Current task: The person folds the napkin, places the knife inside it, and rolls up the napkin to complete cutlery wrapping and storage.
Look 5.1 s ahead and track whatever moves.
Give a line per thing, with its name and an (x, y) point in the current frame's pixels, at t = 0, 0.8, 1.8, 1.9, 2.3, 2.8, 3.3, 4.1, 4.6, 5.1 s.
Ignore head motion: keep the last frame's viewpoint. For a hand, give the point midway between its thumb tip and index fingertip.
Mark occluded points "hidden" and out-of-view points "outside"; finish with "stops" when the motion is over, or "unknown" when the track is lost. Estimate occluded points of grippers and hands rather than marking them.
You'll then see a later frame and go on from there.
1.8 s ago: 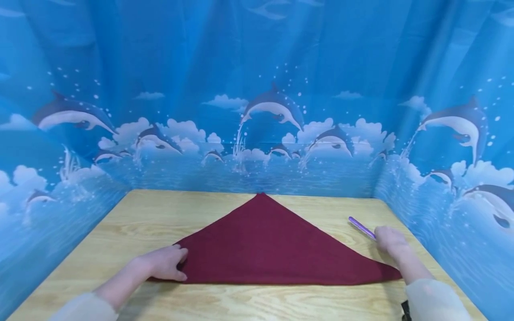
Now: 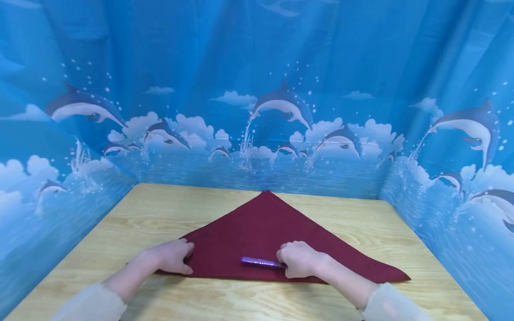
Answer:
burgundy cloth napkin: (267, 243) (267, 243) (267, 243) (267, 243) (267, 243) (267, 243) (267, 243) (267, 243) (266, 245) (268, 253)
left hand: (190, 266) (190, 267) (183, 271) (182, 272) (181, 272) (173, 263) (150, 255) (173, 222) (212, 227) (236, 231)
right hand: (290, 268) (283, 275) (277, 273) (276, 273) (274, 273) (279, 265) (285, 260) (287, 258) (269, 242) (242, 233)

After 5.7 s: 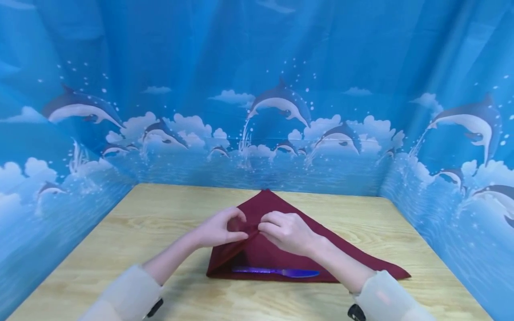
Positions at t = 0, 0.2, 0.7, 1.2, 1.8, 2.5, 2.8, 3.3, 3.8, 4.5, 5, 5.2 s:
burgundy cloth napkin: (269, 248) (268, 245) (275, 242) (281, 241) (284, 242) (285, 242) (284, 242) (285, 242) (285, 242) (283, 242) (275, 237) (273, 233)
left hand: (246, 234) (236, 252) (252, 255) (263, 267) (251, 274) (247, 278) (248, 280) (248, 281) (251, 278) (254, 278) (258, 261) (260, 256)
right hand: (258, 232) (267, 226) (297, 230) (319, 248) (325, 274) (333, 265) (345, 261) unknown

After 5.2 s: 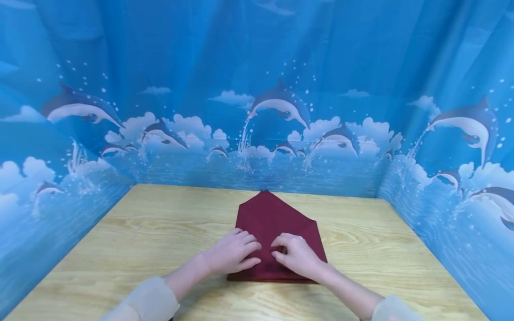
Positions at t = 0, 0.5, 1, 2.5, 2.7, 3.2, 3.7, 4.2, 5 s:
left hand: (259, 257) (256, 256) (236, 259) (228, 272) (229, 271) (246, 279) (245, 279) (241, 270) (241, 258)
right hand: (272, 252) (264, 257) (280, 261) (287, 274) (286, 274) (287, 276) (298, 279) (294, 279) (294, 268)

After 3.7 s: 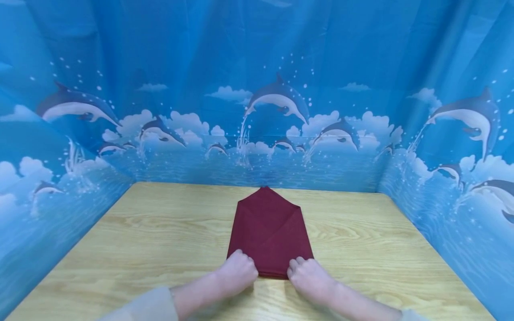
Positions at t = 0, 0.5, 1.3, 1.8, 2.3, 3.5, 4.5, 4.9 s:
left hand: (245, 276) (241, 267) (241, 255) (243, 256) (245, 252) (247, 261) (248, 249) (246, 249)
right hand: (297, 275) (293, 275) (294, 264) (291, 256) (291, 253) (294, 260) (291, 249) (291, 248)

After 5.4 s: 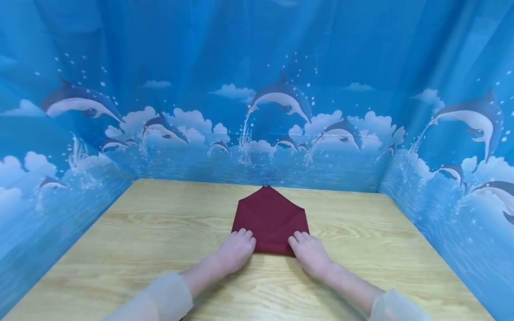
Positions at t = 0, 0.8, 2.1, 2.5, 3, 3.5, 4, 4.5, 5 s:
left hand: (246, 247) (247, 246) (246, 243) (245, 246) (247, 241) (247, 241) (254, 238) stops
right hand: (296, 246) (292, 245) (292, 243) (293, 244) (286, 243) (286, 241) (284, 241) (284, 236) (286, 234)

